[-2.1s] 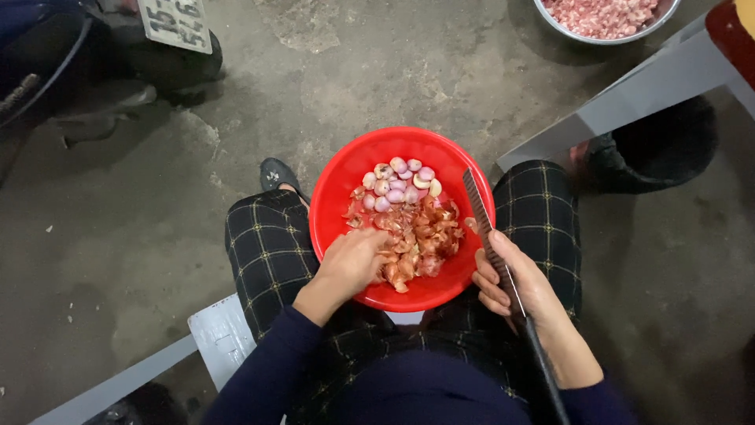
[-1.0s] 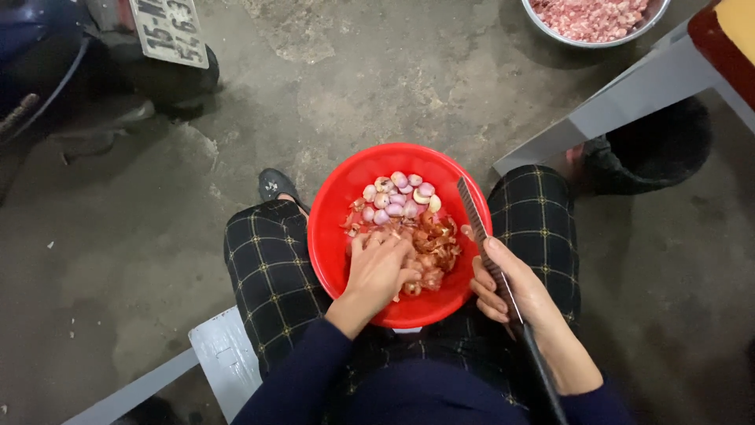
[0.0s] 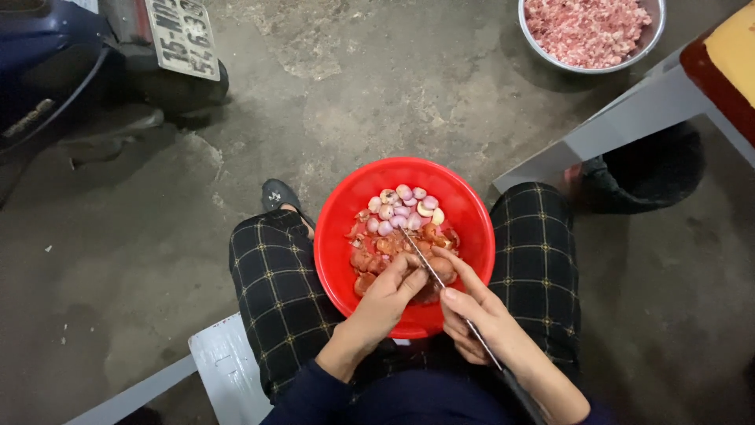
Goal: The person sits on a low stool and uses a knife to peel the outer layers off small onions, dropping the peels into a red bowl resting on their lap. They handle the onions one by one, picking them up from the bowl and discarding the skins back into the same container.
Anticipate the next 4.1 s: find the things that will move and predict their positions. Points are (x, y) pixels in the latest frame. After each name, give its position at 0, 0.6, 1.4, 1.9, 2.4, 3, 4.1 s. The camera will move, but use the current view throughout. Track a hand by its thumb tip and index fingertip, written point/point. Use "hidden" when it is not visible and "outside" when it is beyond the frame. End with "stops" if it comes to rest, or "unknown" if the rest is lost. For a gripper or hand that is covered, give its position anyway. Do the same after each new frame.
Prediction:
knife with ridged blade and black handle: (470, 327) (518, 318) (454, 321) (461, 319) (458, 318) (479, 312) (461, 321)
single small onion: (418, 279) (426, 284) (415, 275) hidden hidden (450, 293) (426, 277)
left hand: (425, 272)/(430, 274) (422, 282)/(437, 280) (422, 253)/(430, 230) (426, 266)/(424, 242) (427, 269)/(423, 247) (453, 298)/(451, 282) (429, 273)/(423, 262)
right hand: (443, 293)/(432, 247) (503, 273)/(467, 286) (433, 308)/(446, 235) (426, 300)/(439, 236) (424, 300)/(429, 253) (456, 271)/(458, 267) (433, 282)/(421, 248)

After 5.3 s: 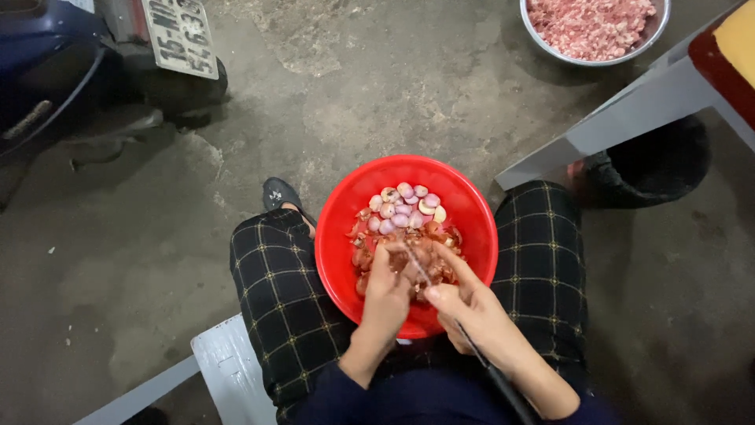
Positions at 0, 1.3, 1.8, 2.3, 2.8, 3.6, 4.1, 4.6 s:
knife with ridged blade and black handle: (465, 332) (468, 328) (485, 315) (466, 322) (481, 317) (480, 321) (485, 320) (475, 324)
right hand: (429, 289)/(429, 243) (433, 279)/(428, 236) (455, 258)/(467, 303) (434, 278)/(426, 240) (446, 264)/(453, 289) (444, 270)/(423, 248) (454, 267)/(432, 268) (444, 279)/(432, 241)

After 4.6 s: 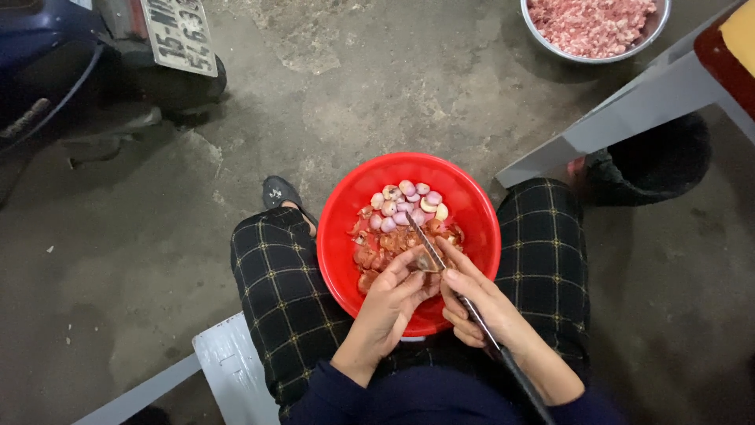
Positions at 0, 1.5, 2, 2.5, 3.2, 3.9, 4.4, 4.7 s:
left hand: (424, 272)/(427, 248) (428, 272)/(421, 254) (441, 284)/(421, 272) (423, 265)/(421, 261) (422, 264)/(422, 267) (416, 265)/(418, 253) (418, 265)/(419, 246) (428, 268)/(430, 249)
right hand: (448, 276)/(435, 239) (441, 287)/(430, 242) (442, 281)/(429, 260) (455, 271)/(436, 246) (455, 267)/(457, 290) (459, 261)/(444, 269) (463, 266)/(443, 281) (450, 274)/(429, 246)

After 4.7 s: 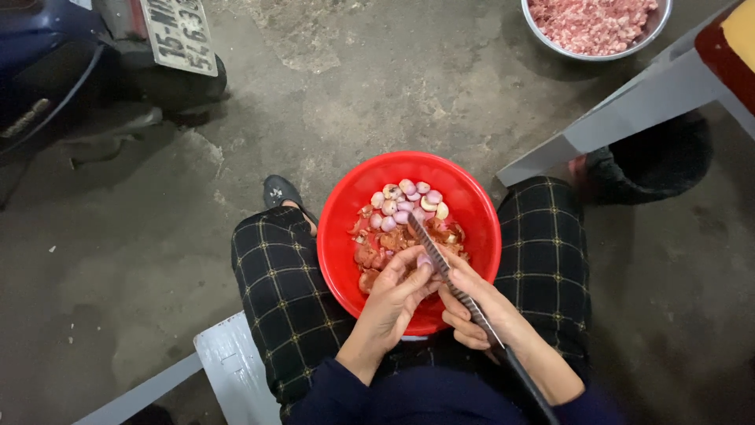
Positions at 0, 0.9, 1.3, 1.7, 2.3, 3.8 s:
knife with ridged blade and black handle: (483, 321) (493, 316) (476, 314) (493, 310) (466, 330) (440, 287)
single small onion: (426, 263) (403, 252) (415, 250) (422, 254) (388, 196) hidden
left hand: (428, 267)/(430, 248) (395, 259)/(403, 238) (418, 260)/(416, 241) (411, 259)/(421, 241) (372, 215)/(389, 186) (388, 223)/(374, 196)
right hand: (450, 272)/(429, 245) (464, 268)/(440, 249) (446, 268)/(424, 234) (466, 255)/(466, 295) (426, 315)/(429, 254) (419, 219)/(419, 216)

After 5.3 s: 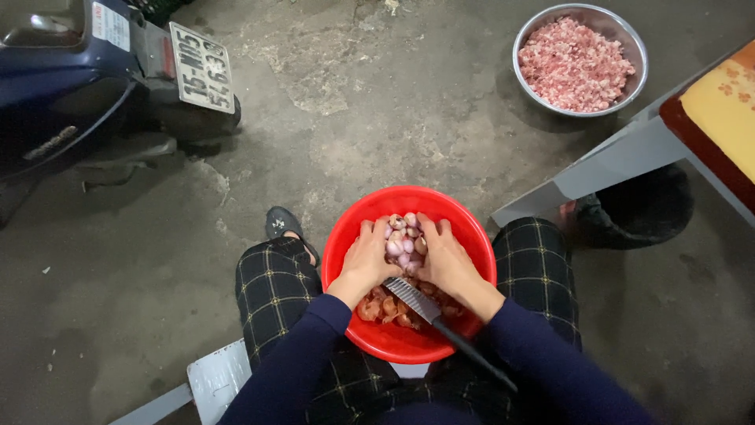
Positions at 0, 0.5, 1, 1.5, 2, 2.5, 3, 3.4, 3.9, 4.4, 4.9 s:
bunch of peeled small onions: (405, 242) (406, 239) (408, 239) (400, 233) (375, 251) (352, 260) (353, 262) (354, 268) (344, 268) (350, 268) (352, 268)
pale peeled garlic clove: hidden hidden hidden hidden hidden hidden hidden (414, 250) (366, 254) (375, 253) (377, 253)
left hand: (397, 273)/(390, 221) (402, 272)/(395, 220) (409, 257)/(406, 226) (403, 243)/(399, 219) (363, 232)/(382, 221) (334, 238)/(347, 224) (338, 238)/(351, 225) (339, 242)/(355, 230) (323, 244)/(340, 232) (331, 245)/(347, 232) (334, 244)/(349, 230)
right hand: (414, 271)/(418, 217) (417, 269)/(419, 215) (400, 263)/(408, 216) (400, 246)/(398, 208) (376, 284)/(370, 271) (414, 273)/(412, 258) (414, 276)/(417, 261) (416, 259)/(425, 248) (395, 269)/(392, 257) (411, 269)/(382, 250) (411, 260)/(399, 230)

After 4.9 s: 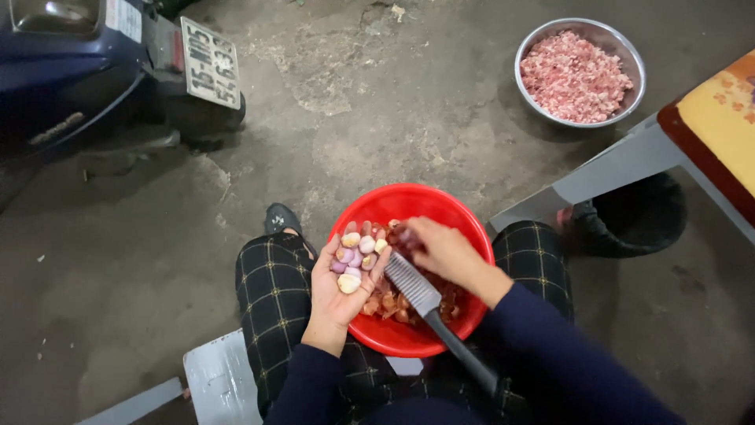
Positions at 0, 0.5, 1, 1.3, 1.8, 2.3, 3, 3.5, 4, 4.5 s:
small handful of peeled onions: hidden hidden hidden (423, 230) hidden hidden hidden hidden hidden (432, 251)
left hand: (339, 234)/(354, 222) (353, 229)/(366, 223) (351, 229)/(371, 228) (338, 233)/(360, 228) (343, 230)/(365, 230) (344, 228)/(361, 228) (345, 233)/(359, 225) (344, 231)/(359, 229) stops
right hand: (414, 254)/(403, 225) (377, 247)/(367, 211) (409, 245)/(403, 238) (427, 239)/(425, 219) (405, 240)/(394, 229) (407, 230)/(402, 222) (416, 237)/(411, 228) (412, 238)/(400, 230) (415, 243)/(402, 229) (424, 219)/(415, 228)

